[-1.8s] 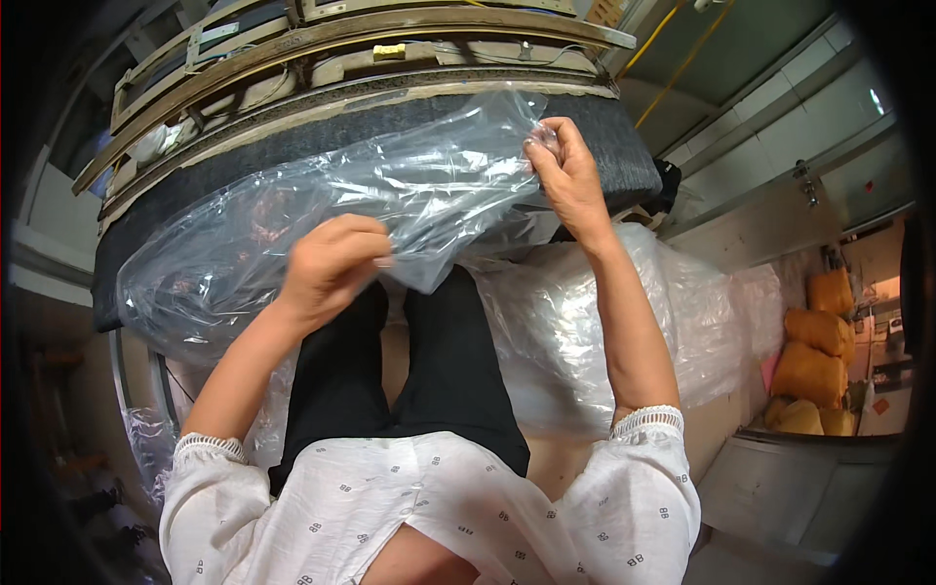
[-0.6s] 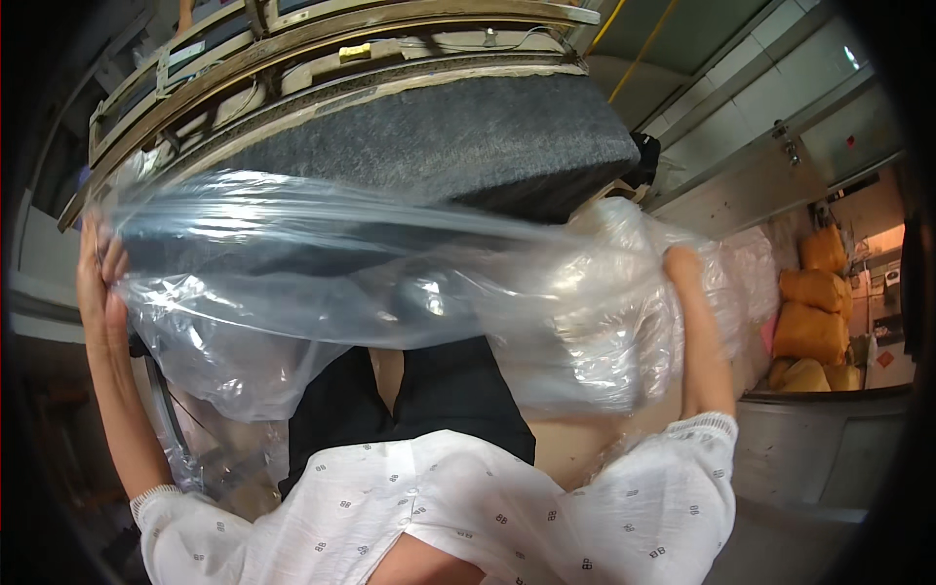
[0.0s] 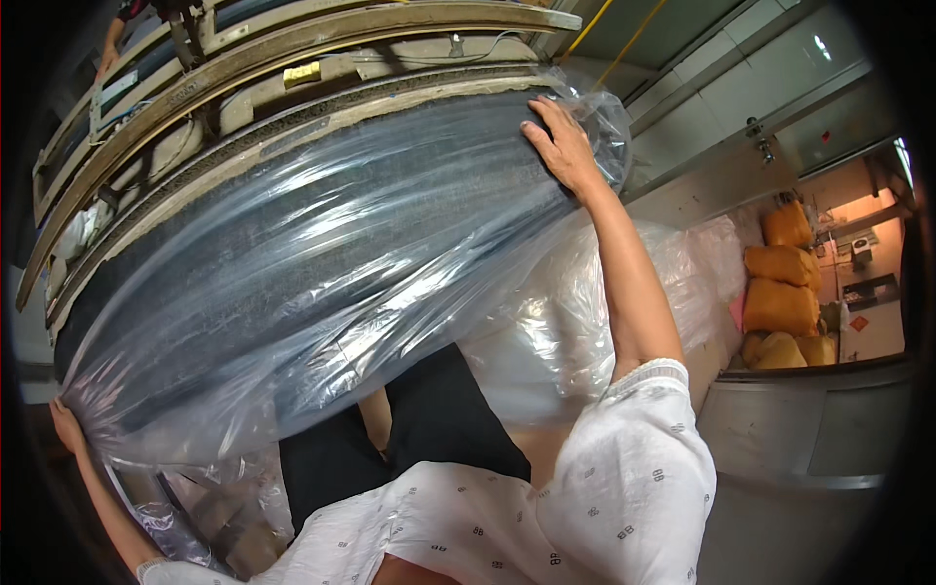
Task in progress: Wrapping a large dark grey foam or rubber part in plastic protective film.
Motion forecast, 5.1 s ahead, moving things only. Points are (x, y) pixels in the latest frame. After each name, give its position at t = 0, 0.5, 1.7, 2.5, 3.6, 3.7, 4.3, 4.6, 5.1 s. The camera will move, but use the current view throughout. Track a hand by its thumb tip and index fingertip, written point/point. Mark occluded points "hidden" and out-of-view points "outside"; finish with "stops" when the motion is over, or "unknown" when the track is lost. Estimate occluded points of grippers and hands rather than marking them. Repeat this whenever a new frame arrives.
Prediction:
clear plastic film sheet: (336, 263) (352, 247) (338, 211) (139, 398) stops
clear plastic film sheet: hidden hidden (605, 331) (532, 368) (197, 433) (198, 427) (175, 427) (177, 435) (180, 437)
left hand: (52, 397)/(48, 396) (66, 313)/(62, 293) (129, 269)/(117, 242) (197, 410)/(252, 357) (107, 423)/(103, 406) (99, 397)/(96, 379) (69, 343)/(71, 343) (73, 394)/(72, 399) (67, 423)/(66, 425)
right hand: (526, 130)/(538, 105) (542, 114)/(556, 90) (653, 327)/(647, 321) (692, 394)/(688, 362) (248, 366)/(212, 319) (248, 367)/(212, 319) (181, 340)/(124, 283) (232, 352)/(231, 347) (235, 343)/(241, 336)

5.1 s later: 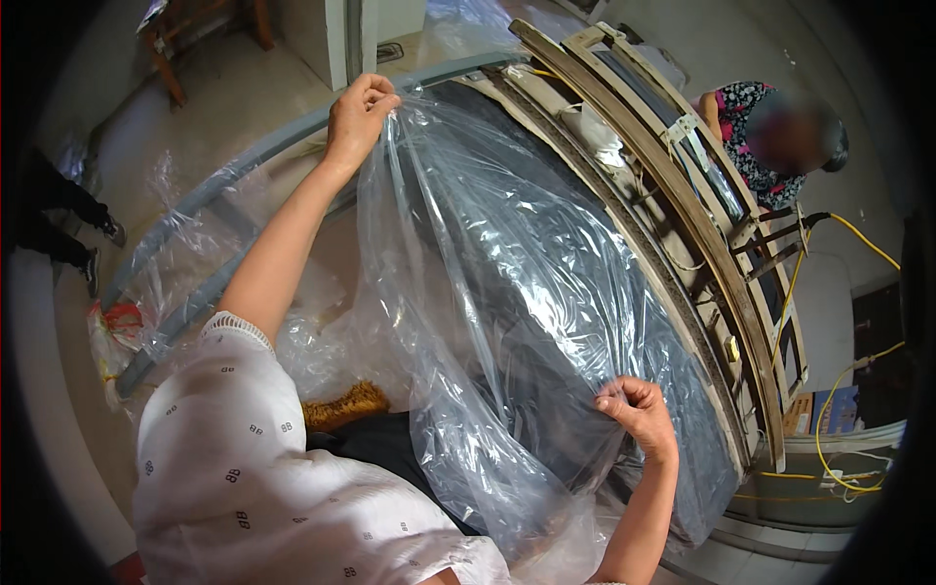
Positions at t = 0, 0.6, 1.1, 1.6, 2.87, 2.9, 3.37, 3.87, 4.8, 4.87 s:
clear plastic film sheet: (629, 314) (629, 314) (629, 314) (629, 314) (594, 452) (590, 451) (608, 389) (579, 340) (619, 389) (613, 385)
clear plastic film sheet: (483, 336) (478, 342) (504, 432) (591, 426) (554, 437) (550, 435) (579, 395) (560, 349) (593, 397) (581, 386)
left hand: (397, 99)/(392, 94) (419, 79)/(420, 78) (398, 55)/(395, 49) (352, 43)/(350, 34) (233, 67)/(241, 65) (231, 73)/(239, 70) (422, 45)/(416, 49) (509, 84)/(505, 81) (472, 56)/(466, 69) (467, 67)/(463, 73)
right hand: (601, 400)/(601, 400) (567, 450)/(561, 451) (603, 584)/outside (716, 498)/(723, 499) (698, 451)/(714, 444) (697, 451)/(714, 442) (766, 468)/(770, 464) (747, 460)/(747, 462) (756, 466)/(747, 469) (756, 470)/(750, 472)

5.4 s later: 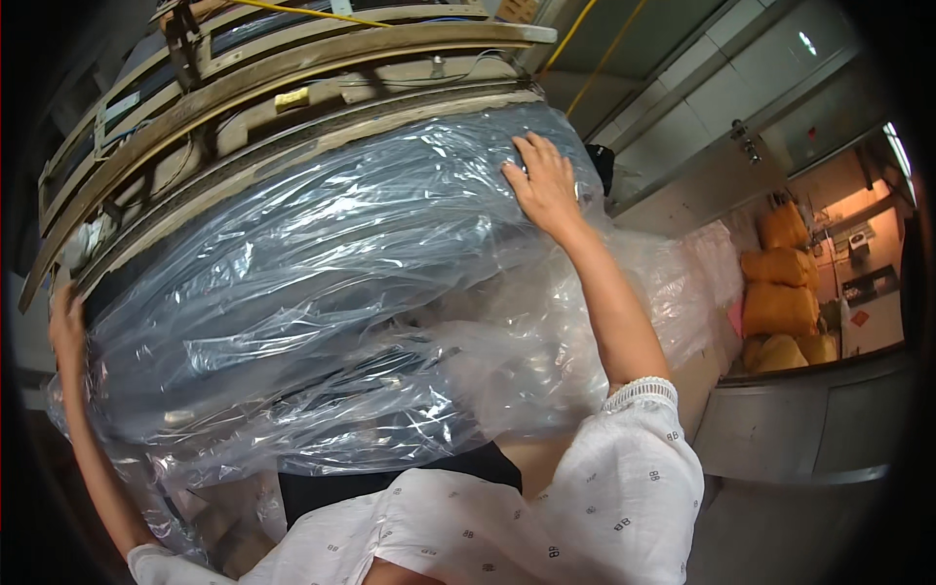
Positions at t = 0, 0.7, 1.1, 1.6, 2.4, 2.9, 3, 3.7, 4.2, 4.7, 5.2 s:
clear plastic film sheet: (336, 271) (328, 313) (334, 325) (323, 319) (296, 293) (293, 284) (288, 279) (348, 277) (357, 303) (317, 278) (259, 320)
clear plastic film sheet: (344, 300) (340, 336) (340, 345) (326, 348) (291, 313) (294, 299) (290, 295) (368, 302) (364, 341) (290, 337) (231, 391)
left hand: (54, 331)/(50, 320) (79, 436)/(75, 428) (105, 478)/(100, 471) (98, 472)/(98, 464) (58, 290)/(59, 289) (50, 314)/(51, 316) (47, 318)/(47, 318) (84, 316)/(79, 301) (338, 178)/(346, 155) (205, 483)/(172, 483) (192, 490)/(199, 490)
right hand: (501, 170)/(514, 142) (453, 208)/(465, 160) (473, 166)/(476, 144) (481, 104)/(481, 100) (468, 87)/(481, 85) (496, 73)/(502, 83) (497, 69)/(501, 82) (549, 177)/(555, 174) (411, 224)/(409, 164) (422, 208)/(414, 164) (301, 437)/(273, 417)

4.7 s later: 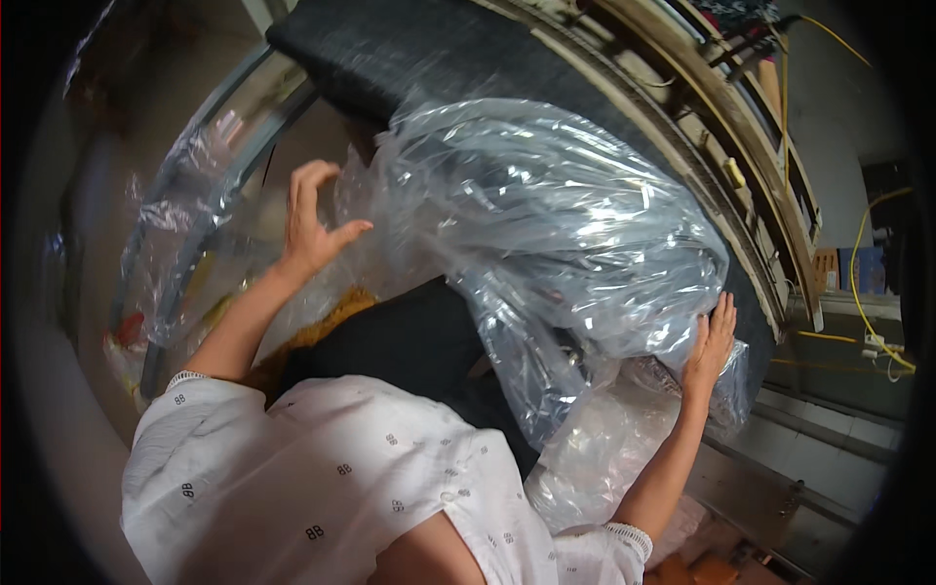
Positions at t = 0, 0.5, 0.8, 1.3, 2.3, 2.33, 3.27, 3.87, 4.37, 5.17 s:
clear plastic film sheet: (556, 234) (526, 210) (524, 203) (597, 238) (555, 261) (558, 261) (623, 314) (639, 345) (565, 315) (594, 330)
clear plastic film sheet: (541, 249) (509, 224) (503, 217) (594, 246) (555, 261) (558, 261) (620, 321) (628, 348) (533, 335) (583, 336)
left hand: (373, 218)/(348, 175) (341, 201)/(345, 209) (336, 219)/(347, 221) (437, 351)/(440, 351) (423, 184)/(421, 167) (436, 184)/(435, 165) (476, 301)/(495, 289) (479, 173)/(496, 161) outside (274, 3)/outside
right hand: (706, 320)/(726, 296) (517, 317)/(524, 284) (561, 301)/(562, 290) (776, 406)/(771, 400) (453, 265)/(459, 251) (456, 267)/(461, 253) (497, 321)/(503, 314) (556, 409)/(562, 393) (542, 507)/(547, 505) (749, 376)/(764, 370)

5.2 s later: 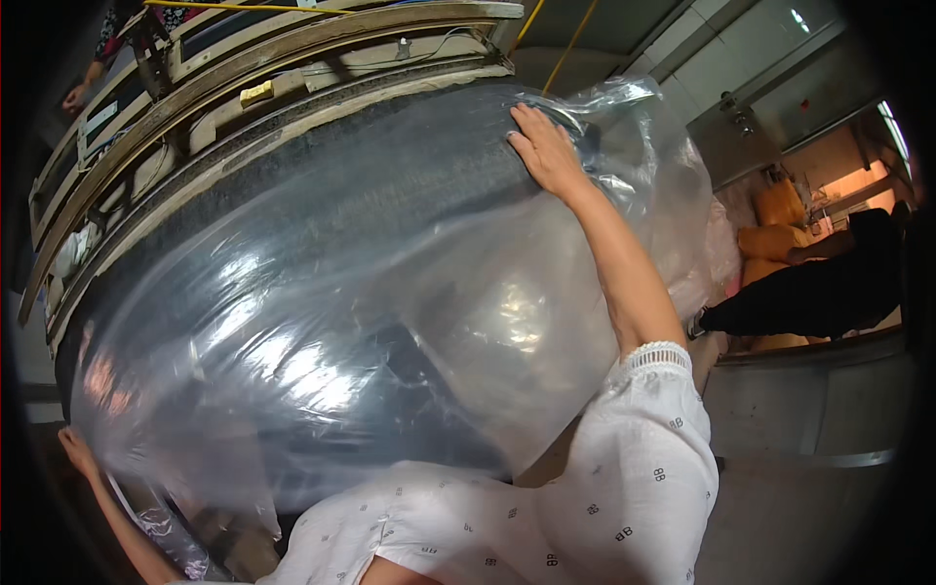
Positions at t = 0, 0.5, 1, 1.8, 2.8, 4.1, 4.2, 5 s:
clear plastic film sheet: (373, 300) (248, 345) (238, 339) (181, 375) (262, 397) (321, 309) (321, 308) (311, 313)
clear plastic film sheet: (373, 314) (259, 366) (251, 367) (193, 394) (271, 408) (330, 330) (329, 329) (320, 326)
left hand: (67, 425)/(62, 423) (59, 373)/(59, 370) (54, 355)/(55, 356) (47, 361)/(50, 360) (57, 337)/(56, 334) (62, 406)/(60, 405) (62, 406)/(59, 405) (60, 418)/(57, 415)
right hand: (516, 128)/(521, 102) (557, 95)/(553, 97) (198, 437)/(193, 434) (177, 463)/(177, 456) (799, 304)/(782, 280) (461, 147)/(488, 124) (457, 147)/(482, 125) (443, 130)/(448, 127)

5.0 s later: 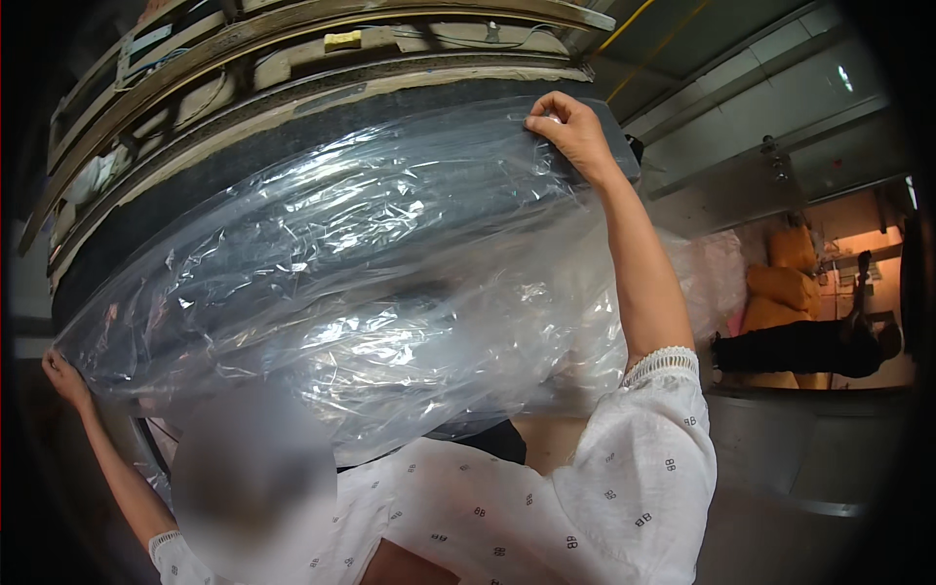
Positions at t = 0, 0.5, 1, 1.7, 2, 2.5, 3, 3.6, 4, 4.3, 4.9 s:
clear plastic film sheet: (358, 278) (365, 297) (291, 285) (271, 252) (260, 250) (275, 244) (329, 284) (436, 338) (476, 280) (438, 273) (288, 278)
clear plastic film sheet: (366, 292) (365, 313) (296, 303) (278, 266) (267, 263) (282, 255) (332, 299) (420, 341) (451, 296) (415, 291) (288, 312)
left hand: (52, 351)/(48, 347) (63, 445)/(61, 434) (47, 305)/(48, 303) (66, 232)/(67, 239) (57, 257)/(55, 262) (51, 284)/(59, 279) (55, 254)/(47, 236) (187, 232)/(189, 226) (61, 343)/(64, 349) (64, 365)/(69, 365) (75, 277)/(74, 276)
right hand: (531, 124)/(535, 121) (498, 105)/(506, 102) (582, 43)/(583, 40) (561, 55)/(571, 61) (565, 54)/(579, 62) (541, 45)/(544, 58) (509, 137)/(518, 157) (652, 367)/(657, 364) (751, 139)/(746, 138) (586, 138)/(595, 113) (564, 62)/(568, 52)

